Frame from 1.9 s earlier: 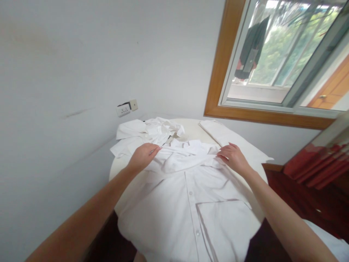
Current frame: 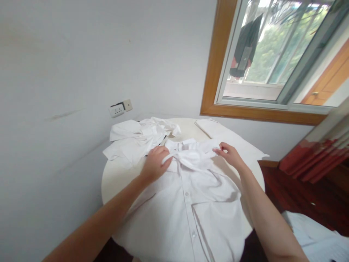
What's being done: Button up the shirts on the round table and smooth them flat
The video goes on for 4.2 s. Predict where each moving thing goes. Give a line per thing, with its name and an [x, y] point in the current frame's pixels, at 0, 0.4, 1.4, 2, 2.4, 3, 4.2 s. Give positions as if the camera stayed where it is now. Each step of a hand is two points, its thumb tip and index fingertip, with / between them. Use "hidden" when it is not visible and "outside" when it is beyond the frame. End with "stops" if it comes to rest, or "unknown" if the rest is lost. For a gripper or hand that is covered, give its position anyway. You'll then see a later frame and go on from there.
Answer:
left hand: [171, 158]/[171, 159] [119, 137]/[115, 133] [173, 158]/[175, 155] [172, 157]/[177, 155] [175, 159]/[181, 159] [182, 164]/[185, 164] [181, 164]/[184, 163]
right hand: [215, 150]/[221, 154] [227, 147]/[225, 146] [200, 158]/[195, 155] [186, 165]/[180, 162] [187, 163]/[183, 162] [189, 160]/[184, 159] [189, 160]/[185, 159]

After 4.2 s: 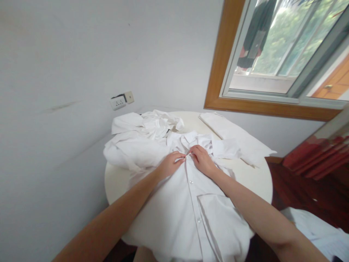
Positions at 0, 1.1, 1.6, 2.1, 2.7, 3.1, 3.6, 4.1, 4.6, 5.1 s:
left hand: [184, 159]/[188, 158] [183, 160]/[180, 161] [170, 149]/[163, 144] [166, 129]/[165, 127] [182, 154]/[185, 151] [179, 155]/[182, 155] [181, 163]/[183, 163] [189, 174]/[186, 171] [187, 171]/[184, 173] [186, 171]/[182, 175]
right hand: [193, 155]/[189, 154] [191, 158]/[192, 158] [191, 151]/[191, 140] [185, 153]/[185, 144] [189, 162]/[187, 161] [181, 179]/[189, 173] [190, 172]/[190, 176] [191, 169]/[191, 173] [191, 167]/[192, 171] [194, 172]/[190, 173]

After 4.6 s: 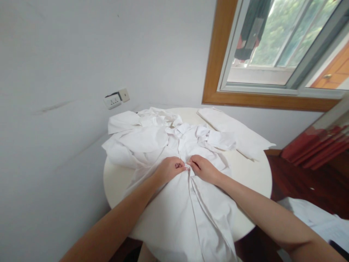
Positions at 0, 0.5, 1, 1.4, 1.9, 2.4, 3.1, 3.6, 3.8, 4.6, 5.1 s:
white button-up shirt with chest pocket: [184, 186] [184, 187] [184, 187] [184, 186] [183, 186] [183, 187] [176, 178] stops
left hand: [187, 168]/[183, 171] [185, 168]/[181, 172] [186, 169]/[183, 172] [186, 166]/[186, 169] [186, 164]/[185, 170] [186, 168]/[186, 170] [173, 144]/[175, 141] [181, 146]/[185, 141] [187, 154]/[190, 152] [187, 167]/[188, 160] [185, 164]/[188, 161]
right hand: [190, 164]/[192, 168] [193, 168]/[190, 170] [192, 165]/[189, 168] [191, 167]/[188, 166] [189, 170]/[190, 172] [191, 168]/[193, 171] [200, 151]/[196, 146] [187, 168]/[185, 156] [191, 166]/[190, 162] [210, 155]/[210, 154] [191, 161]/[190, 159]

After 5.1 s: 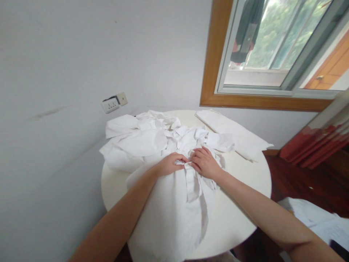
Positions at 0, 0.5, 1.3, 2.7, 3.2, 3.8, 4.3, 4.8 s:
left hand: [185, 167]/[187, 164] [184, 162]/[187, 161] [187, 163]/[187, 163] [189, 166]/[187, 166] [184, 156]/[177, 164] [161, 136]/[160, 128] [166, 140]/[163, 138] [178, 141]/[169, 142]
right hand: [190, 164]/[189, 161] [194, 159]/[193, 161] [192, 167]/[185, 161] [190, 168]/[189, 166] [189, 167]/[191, 169] [189, 179]/[185, 180] [192, 148]/[187, 145] [184, 142]/[188, 138]

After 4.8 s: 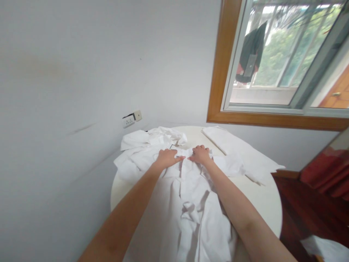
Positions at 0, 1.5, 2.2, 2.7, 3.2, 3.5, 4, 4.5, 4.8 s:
white button-up shirt with chest pocket: [183, 202] [191, 196] [183, 193] [159, 179] [138, 135] [135, 151] [136, 156] stops
right hand: [189, 157]/[194, 153] [196, 129]/[195, 127] [198, 133]/[197, 133] [183, 144]/[185, 130] [184, 144]/[184, 132] [184, 148]/[183, 141] [228, 144]/[231, 142] [258, 157]/[258, 159] [255, 150]/[251, 147]

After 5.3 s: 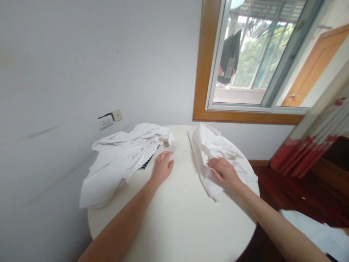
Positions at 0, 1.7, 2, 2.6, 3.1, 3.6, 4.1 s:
white button-up shirt: [217, 164] [193, 211] [191, 210] [201, 213] [194, 242] [188, 226] [191, 227]
left hand: [172, 160]/[174, 153] [163, 161]/[160, 148] [175, 161]/[177, 150] [175, 161]/[177, 160] [164, 194]/[165, 197] outside [172, 166]/[180, 162]
right hand: [214, 168]/[209, 166] [215, 158]/[214, 153] [214, 152]/[213, 147] [202, 162]/[207, 168] [191, 182]/[193, 179] [190, 138]/[191, 135] [183, 181]/[184, 166]

